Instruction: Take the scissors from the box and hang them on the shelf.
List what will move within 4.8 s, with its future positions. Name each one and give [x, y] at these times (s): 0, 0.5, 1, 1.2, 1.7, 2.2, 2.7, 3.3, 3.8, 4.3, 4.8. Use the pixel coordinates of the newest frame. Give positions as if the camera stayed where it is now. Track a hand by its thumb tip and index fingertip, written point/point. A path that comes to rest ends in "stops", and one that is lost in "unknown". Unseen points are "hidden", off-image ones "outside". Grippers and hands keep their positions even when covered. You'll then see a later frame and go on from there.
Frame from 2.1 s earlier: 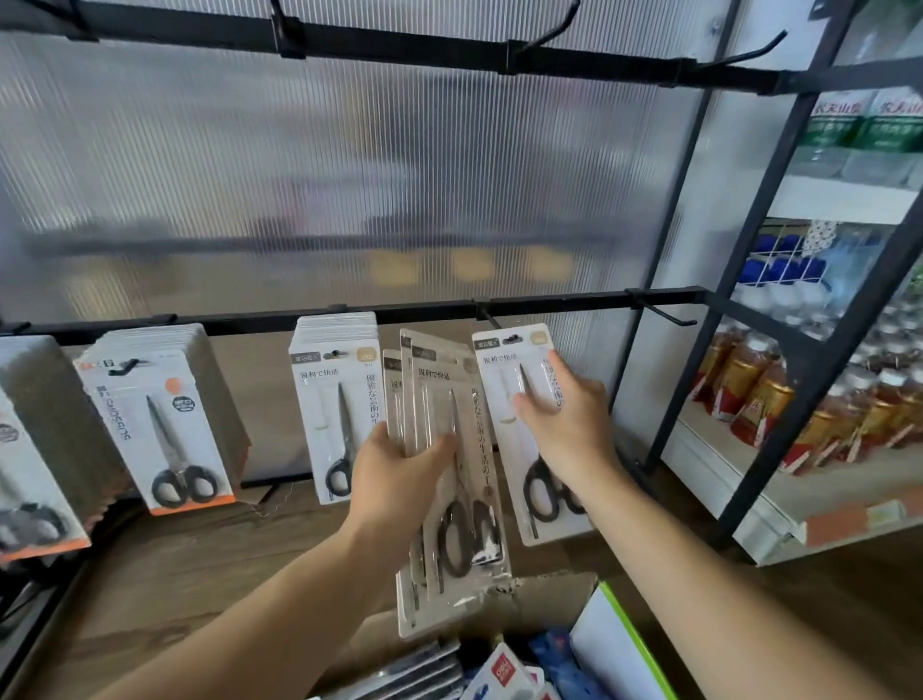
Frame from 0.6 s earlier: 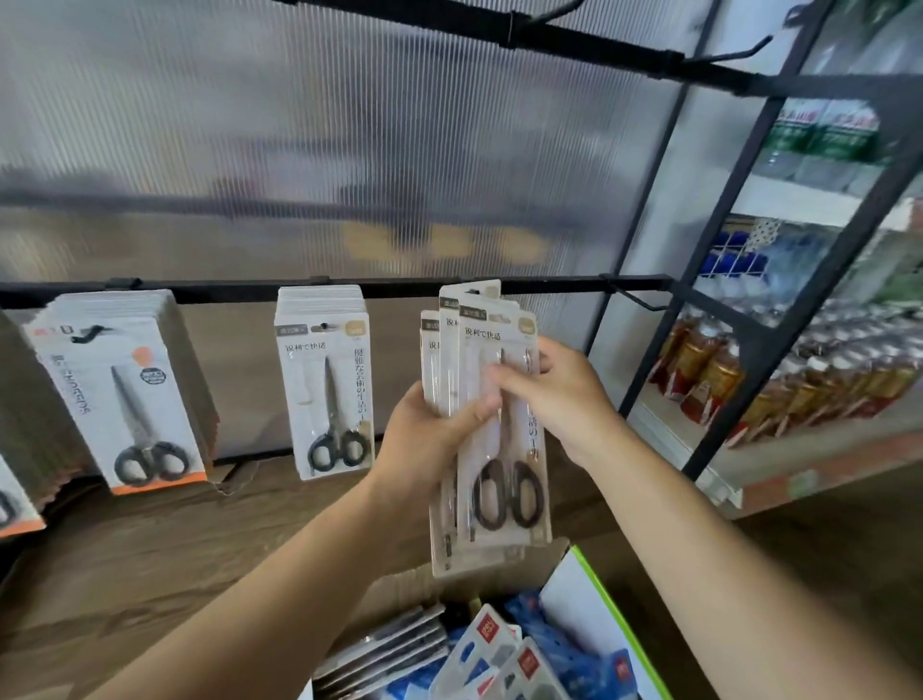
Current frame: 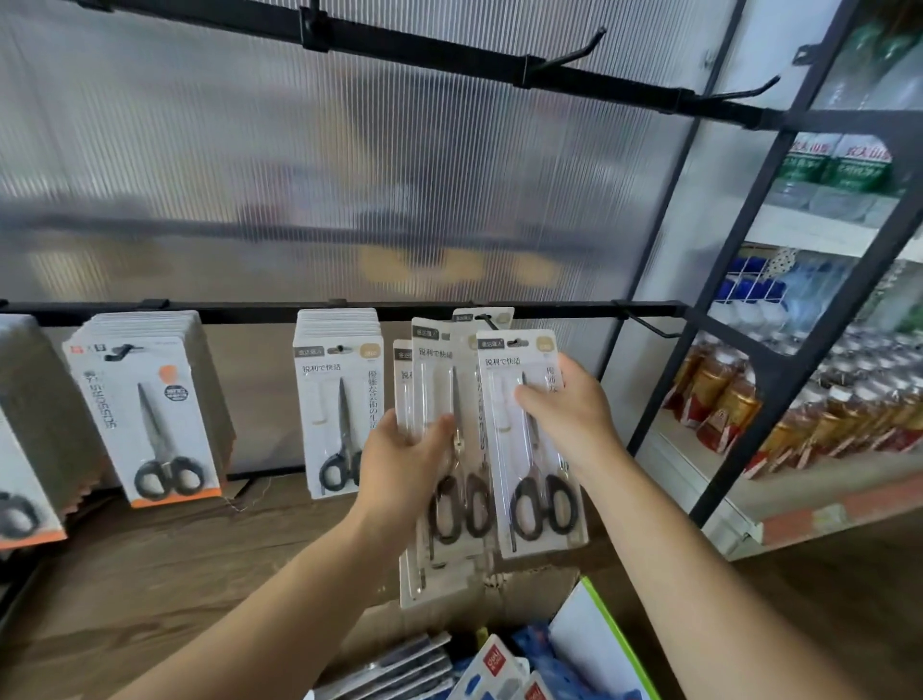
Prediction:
black scissors in white pack: [529, 440] [524, 422] [497, 386] [491, 373] [478, 322] [478, 322] [478, 322] hidden hidden hidden hidden
black scissors in white pack: [456, 447] [447, 445] [432, 431] [436, 435] [454, 451] [515, 437] [510, 416] [476, 327] stops
black scissors in white pack: hidden hidden hidden hidden hidden [438, 472] [439, 472] [440, 465] [467, 467] [521, 437] [514, 415]
black scissors in white pack: hidden hidden hidden hidden hidden hidden hidden hidden [418, 479] [437, 470] [441, 474]
left hand: [445, 407]/[418, 420] [433, 416]/[405, 421] [428, 407]/[417, 420] [433, 411]/[420, 426] [456, 419]/[447, 422] [420, 401]/[411, 411] [420, 407]/[413, 408] [425, 395]/[427, 418] [465, 405]/[455, 426] [421, 389]/[418, 426] [424, 392]/[423, 428]
right hand: [523, 393]/[520, 367] [502, 376]/[509, 363] [486, 342]/[525, 315] [499, 345]/[538, 331] [468, 378]/[481, 371] [534, 369]/[528, 356] [527, 363]/[519, 355] [510, 341]/[537, 335] [475, 374]/[482, 395] [532, 355]/[533, 368] [522, 345]/[529, 364]

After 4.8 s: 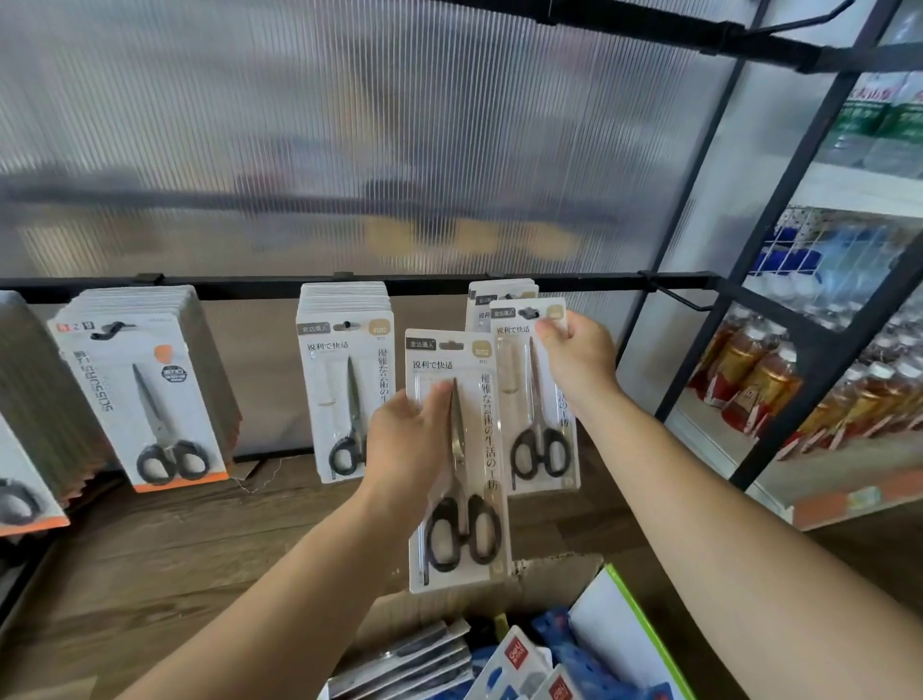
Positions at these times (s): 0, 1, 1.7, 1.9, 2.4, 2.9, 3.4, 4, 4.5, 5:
black scissors in white pack: [535, 395] [505, 291] [505, 291] hidden hidden hidden hidden hidden hidden hidden
black scissors in white pack: [457, 459] [533, 426] [526, 392] [512, 364] [498, 351] stops
black scissors in white pack: hidden hidden hidden hidden outside outside outside [450, 609] [488, 550] [534, 669]
left hand: [439, 372]/[438, 410] [528, 352]/[544, 364] [516, 356]/[517, 365] [501, 377]/[492, 351] [468, 470]/[470, 409] outside/[337, 667] [343, 650]/[336, 641] outside/[362, 664] [360, 672]/[383, 624] outside/[470, 676]
right hand: [543, 320]/[552, 341] [547, 344]/[547, 341] [530, 336]/[533, 332] [522, 320]/[540, 307] [499, 434]/[509, 391] [374, 654]/[381, 603] [351, 619]/[376, 657] [480, 557]/[457, 554] [503, 487]/[475, 469] [488, 605]/[490, 613]

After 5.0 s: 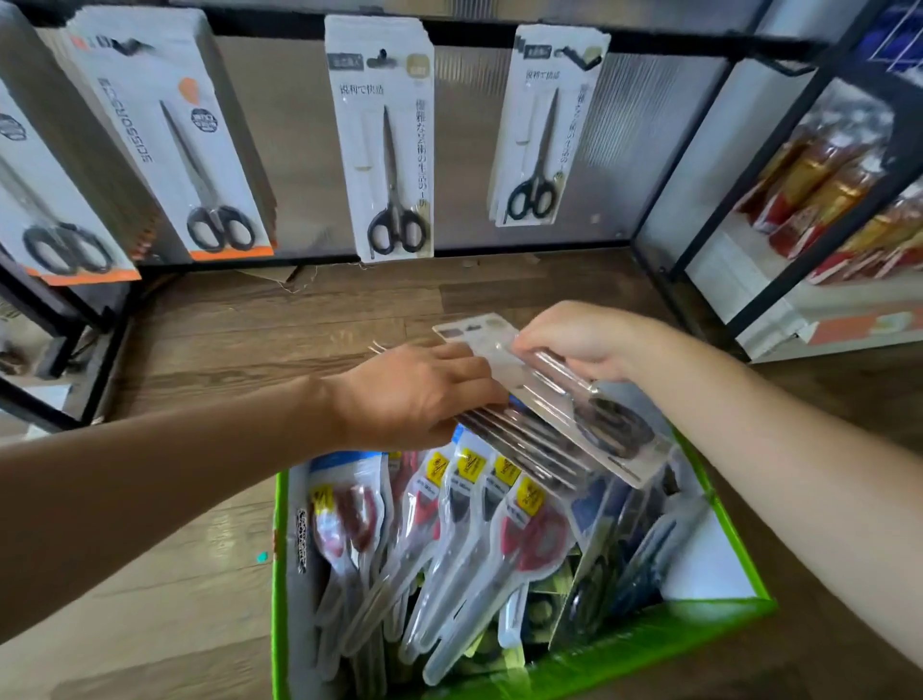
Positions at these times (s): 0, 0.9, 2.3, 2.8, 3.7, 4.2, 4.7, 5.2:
black scissors in white pack: [555, 398] [533, 309] [602, 141] [581, 134] outside stops
black scissors in white pack: hidden hidden [568, 19] outside outside outside outside outside
black scissors in white pack: hidden hidden hidden hidden hidden hidden [530, 115] [509, 128]
left hand: [450, 415]/[502, 390] [469, 299]/[473, 295] [507, 117]/[465, 165] [497, 121]/[477, 156] [509, 143]/[488, 161] [524, 104]/[488, 172] [488, 112]/[481, 157] [478, 127]/[461, 179]
right hand: [518, 356]/[519, 361] [538, 262]/[527, 284] [618, 96]/[604, 89] [599, 102]/[592, 114] [510, 96]/[556, 91] [564, 138]/[559, 142] [644, 107]/[640, 93] [615, 110]/[611, 101]

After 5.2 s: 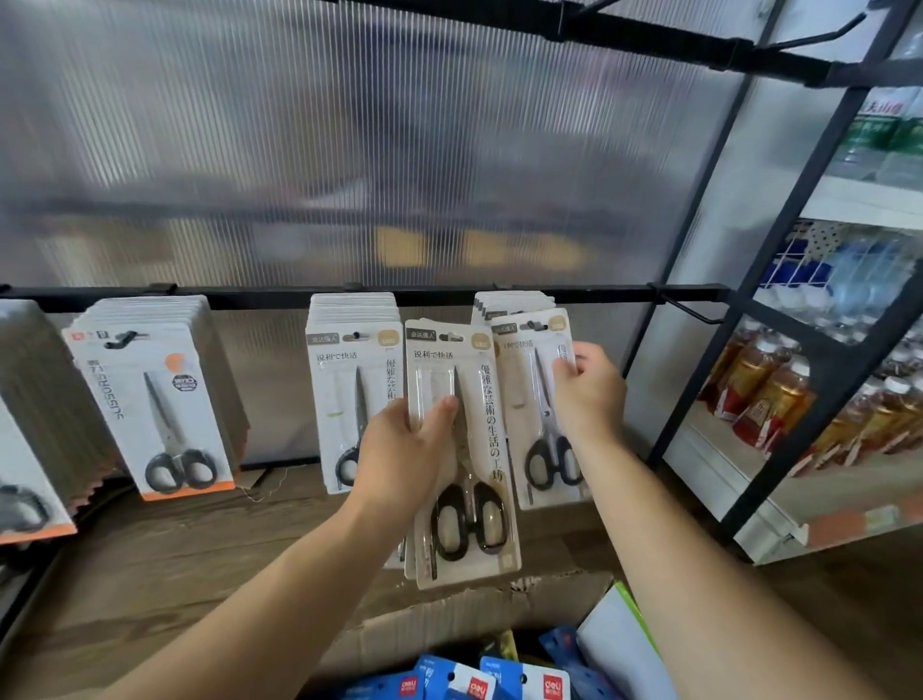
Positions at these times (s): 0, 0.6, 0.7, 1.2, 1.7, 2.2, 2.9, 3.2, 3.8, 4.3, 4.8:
black scissors in white pack: [544, 408] [523, 359] [523, 359] [523, 359] [523, 359] [523, 359] hidden hidden hidden hidden hidden
black scissors in white pack: [461, 453] [466, 460] [468, 458] [489, 475] [560, 443] [546, 414] [528, 314] [528, 314] [528, 314] hidden hidden
black scissors in white pack: hidden hidden hidden hidden [467, 444] [468, 446] [478, 447] [494, 453] [554, 421] [527, 390] [518, 305]
black scissors in white pack: hidden hidden hidden hidden hidden hidden hidden hidden [458, 434] [463, 435] [522, 426]
left hand: [442, 392]/[427, 433] [447, 396]/[431, 432] [452, 390]/[438, 423] [478, 398]/[443, 433] [454, 389]/[434, 426] [452, 393]/[427, 430] [466, 395]/[438, 431] [491, 398]/[451, 429] [443, 380]/[435, 424] [446, 383]/[440, 425] [512, 390]/[498, 420]
right hand: [566, 359]/[562, 349] [545, 348]/[566, 354] [553, 348]/[574, 352] [484, 398]/[509, 373] [571, 371]/[578, 352] [561, 362]/[564, 346] [548, 353]/[549, 357] [513, 386]/[526, 375] [577, 361]/[557, 355] [543, 343]/[541, 359] [560, 352]/[566, 331]

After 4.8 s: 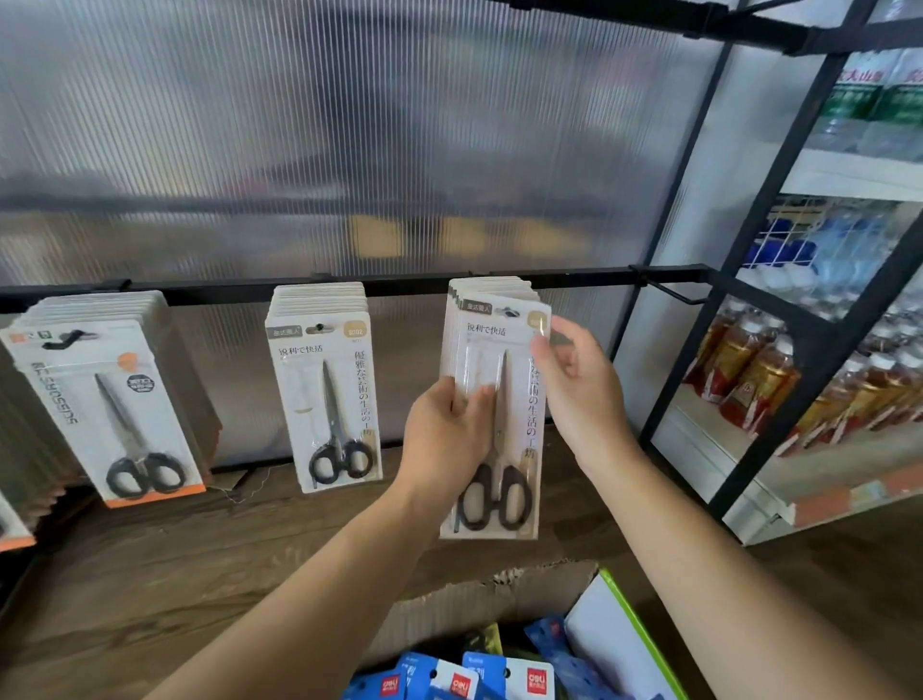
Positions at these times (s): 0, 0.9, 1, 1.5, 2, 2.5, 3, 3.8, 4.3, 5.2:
black scissors in white pack: [498, 416] [524, 415] [521, 412] [496, 370] stops
blue scissors in blue-and-white pack: hidden hidden hidden hidden outside outside outside outside outside [576, 663]
black scissors in blue-and-white pack: hidden hidden hidden hidden outside outside outside outside outside [519, 668]
blue scissors in blue-and-white pack: hidden hidden hidden hidden outside outside outside outside [529, 685] [493, 642]
left hand: [484, 378]/[473, 410] [510, 372]/[492, 410] [504, 375]/[489, 411] [496, 420]/[469, 366] [507, 568]/[497, 502] outside outside outside [559, 660]/[551, 659] [527, 607]/[532, 598]
right hand: [534, 338]/[541, 316] [542, 358]/[545, 315] [538, 358]/[542, 314] [516, 356]/[551, 315] [505, 562]/[502, 495] outside/[596, 670] outside [670, 695]/[664, 693] [637, 630]/[646, 617] [558, 611]/[560, 585]

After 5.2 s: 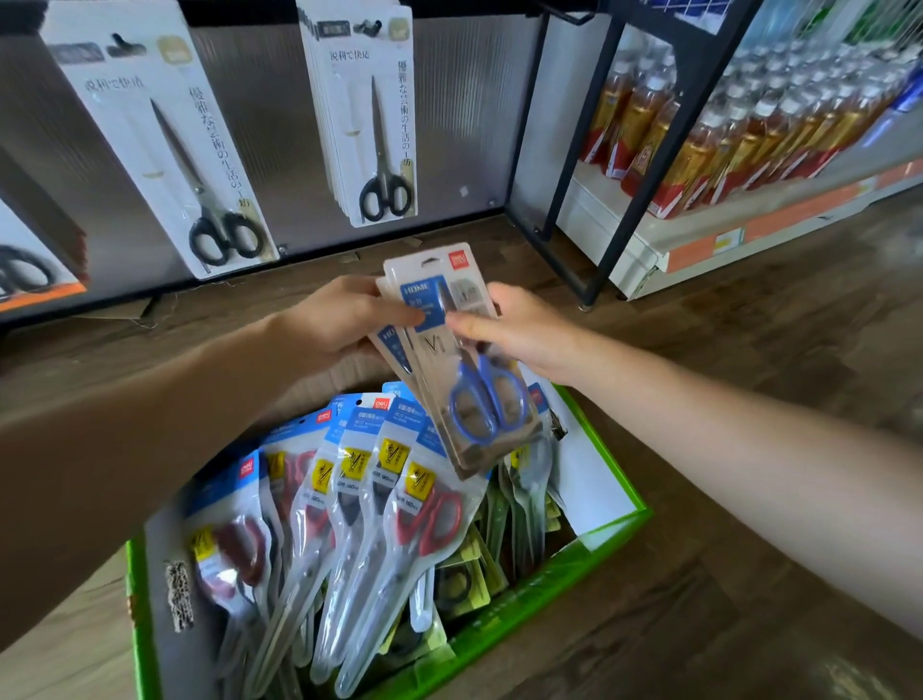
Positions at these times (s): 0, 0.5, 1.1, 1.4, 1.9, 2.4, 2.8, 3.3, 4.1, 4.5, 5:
blue scissors in blue-and-white pack: [464, 358] [481, 300] [569, 131] [616, 110] [602, 113] [568, 101] [538, 46] outside outside hidden hidden
black scissors in blue-and-white pack: [418, 368] [429, 301] [529, 85] [574, 93] [542, 107] [550, 97] [564, 93] [604, 82] [609, 96] [560, 70] outside
blue scissors in blue-and-white pack: [394, 354] [406, 264] [489, 89] [517, 69] [482, 94] [494, 90] [506, 75] [528, 65] [544, 108] [535, 113] [584, 105]
left hand: [418, 321]/[423, 315] [457, 286]/[471, 277] [545, 79]/[543, 104] [557, 62]/[558, 87] [506, 75]/[515, 100] [523, 82]/[528, 94] [534, 71]/[539, 84] [571, 65]/[566, 75] [529, 42]/[542, 62] [525, 49]/[538, 69] [580, 47]/[587, 62]
right hand: [443, 318]/[448, 305] [458, 272]/[462, 256] [597, 47]/[589, 42] [635, 23]/[635, 14] [622, 29]/[611, 35] [584, 34]/[574, 43] [565, 18]/[557, 41] outside/[606, 20] [598, 44]/[592, 22] [556, 30]/[566, 6] [619, 16]/[599, 13]

